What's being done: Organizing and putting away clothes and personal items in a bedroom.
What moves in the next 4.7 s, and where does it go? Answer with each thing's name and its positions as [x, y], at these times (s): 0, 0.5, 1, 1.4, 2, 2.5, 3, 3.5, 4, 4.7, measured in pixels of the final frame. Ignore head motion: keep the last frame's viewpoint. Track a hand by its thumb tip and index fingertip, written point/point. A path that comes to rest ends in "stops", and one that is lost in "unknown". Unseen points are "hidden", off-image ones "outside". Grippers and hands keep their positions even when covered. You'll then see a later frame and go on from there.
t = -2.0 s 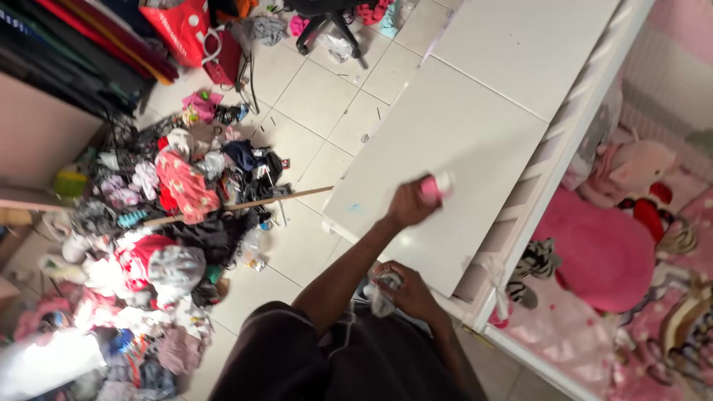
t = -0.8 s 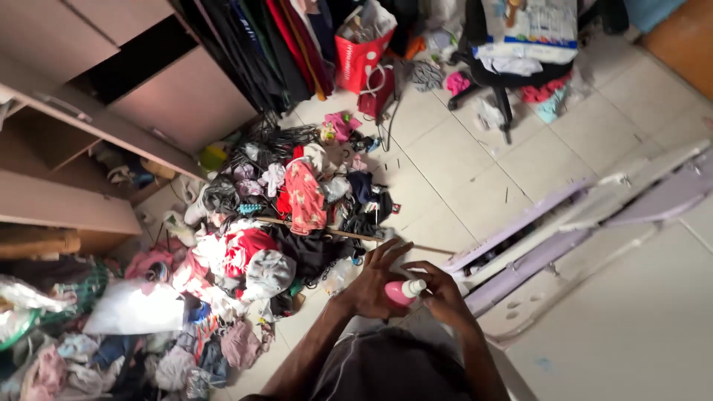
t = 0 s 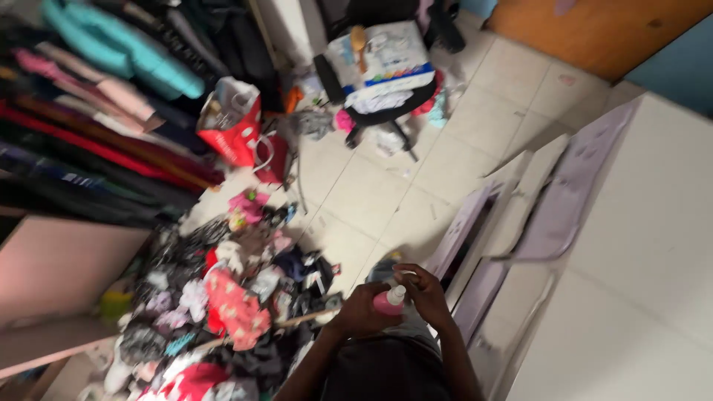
pink spray bottle: [390, 301] [464, 149] [542, 27] outside outside outside outside outside stops
small grey tube: hidden [476, 187] [530, 88] [553, 41] outside outside outside outside stops
left hand: [404, 321]/[397, 294] [483, 150]/[472, 143] [556, 17]/[552, 9] outside outside outside outside outside outside outside
right hand: [399, 279]/[394, 269] [479, 171]/[475, 170] [521, 63]/[536, 48] [553, 11]/[559, 2] outside outside outside outside outside outside

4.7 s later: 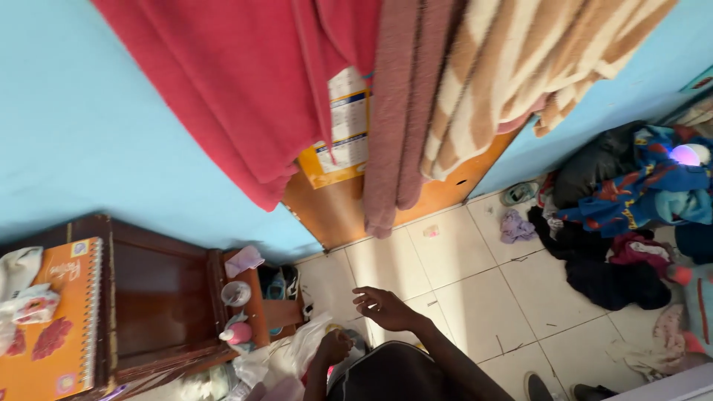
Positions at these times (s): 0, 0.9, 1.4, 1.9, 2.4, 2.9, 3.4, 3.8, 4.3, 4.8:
mauve fluffy towel: [401, 117] [406, 7] outside [445, 95] [427, 160] [388, 175] [338, 272] [292, 286] [300, 276] [378, 266]
black plastic hanger: hidden hidden hidden hidden outside outside [250, 159] [262, 247] [218, 276] [364, 242]
left hand: [344, 336]/[336, 337] outside unknown
right hand: [360, 310]/[353, 293] [494, 161]/[493, 139] outside outside outside [545, 50]/[479, 83] [395, 268]/[356, 214] [296, 144]/[271, 105] [388, 113]/[364, 113] [422, 180]/[403, 188]

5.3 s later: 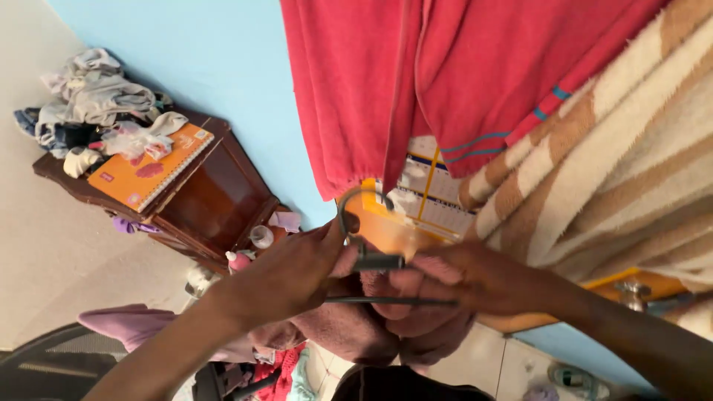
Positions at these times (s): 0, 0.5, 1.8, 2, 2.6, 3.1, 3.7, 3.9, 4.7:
mauve fluffy towel: [373, 312] [319, 259] [309, 286] [328, 273] [350, 277] [340, 275] [290, 249] [328, 231] [656, 79]
black plastic hanger: [377, 262] [397, 297] [375, 372] [403, 270] [422, 241] [406, 232] [295, 144] hidden hidden
left hand: [323, 281]/[343, 217] [187, 176]/[200, 165] [238, 192]/[246, 189] [214, 170]/[207, 170] [303, 252]/[305, 220] [275, 262]/[283, 238] [147, 212]/[174, 184] unknown
right hand: [429, 300]/[436, 295] [463, 293]/[442, 265] [446, 310]/[435, 306] [463, 294]/[449, 273] [480, 250]/[470, 232] [466, 272]/[443, 236] [558, 244]/[545, 227] [702, 235]/[694, 221] unknown

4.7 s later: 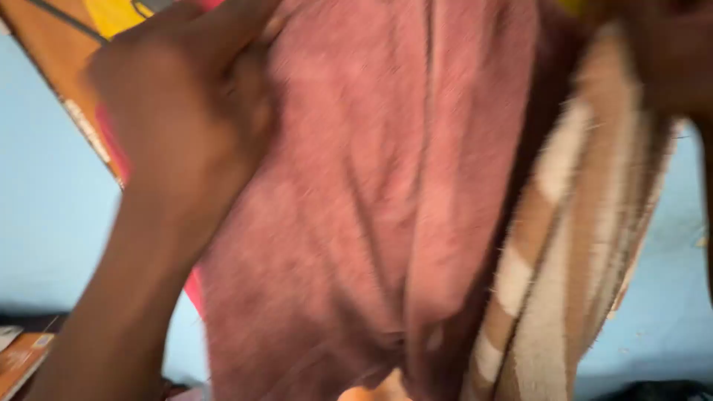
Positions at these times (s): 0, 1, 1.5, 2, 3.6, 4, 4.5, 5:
mauve fluffy towel: [368, 200] [406, 146] [367, 174] stops
bunch of black hangers: hidden [256, 66] [257, 56] [282, 176] [233, 311] [273, 289] outside outside
left hand: [237, 56]/[279, 15] [208, 8]/[204, 13] outside [244, 194]/[250, 151] unknown
right hand: [626, 25]/[624, 60] [454, 39]/[463, 16] unknown

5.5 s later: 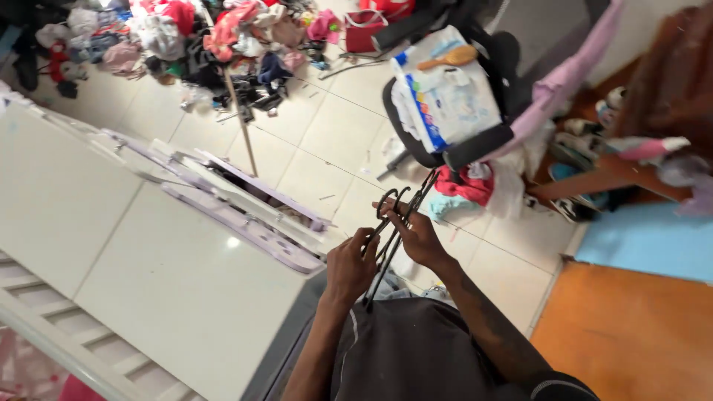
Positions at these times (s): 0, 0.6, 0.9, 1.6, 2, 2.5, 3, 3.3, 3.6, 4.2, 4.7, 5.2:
bunch of black hangers: [392, 236] [336, 101] outside outside outside hidden hidden hidden hidden hidden hidden hidden
left hand: [378, 239]/[375, 231] [346, 140]/[339, 126] [348, 72]/[340, 67] outside outside unknown
right hand: [390, 214]/[380, 210] [332, 103]/[321, 112] outside/[322, 7] outside outside outside unknown

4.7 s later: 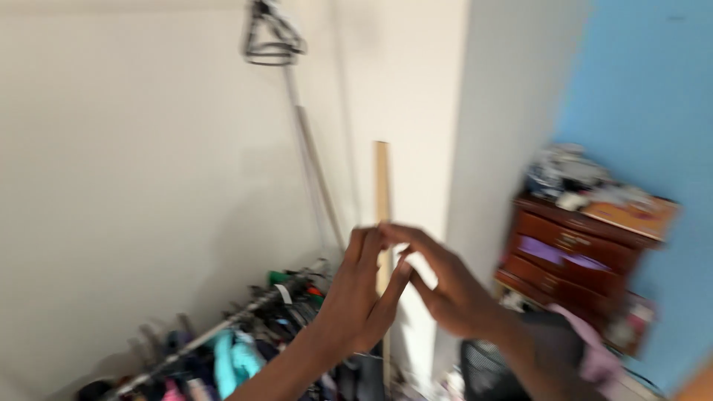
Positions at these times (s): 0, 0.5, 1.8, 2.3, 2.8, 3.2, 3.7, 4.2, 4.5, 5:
left hand: [405, 262]/[399, 234] outside outside outside outside outside outside outside outside outside
right hand: [396, 268]/[382, 223] outside outside outside outside outside outside outside outside outside

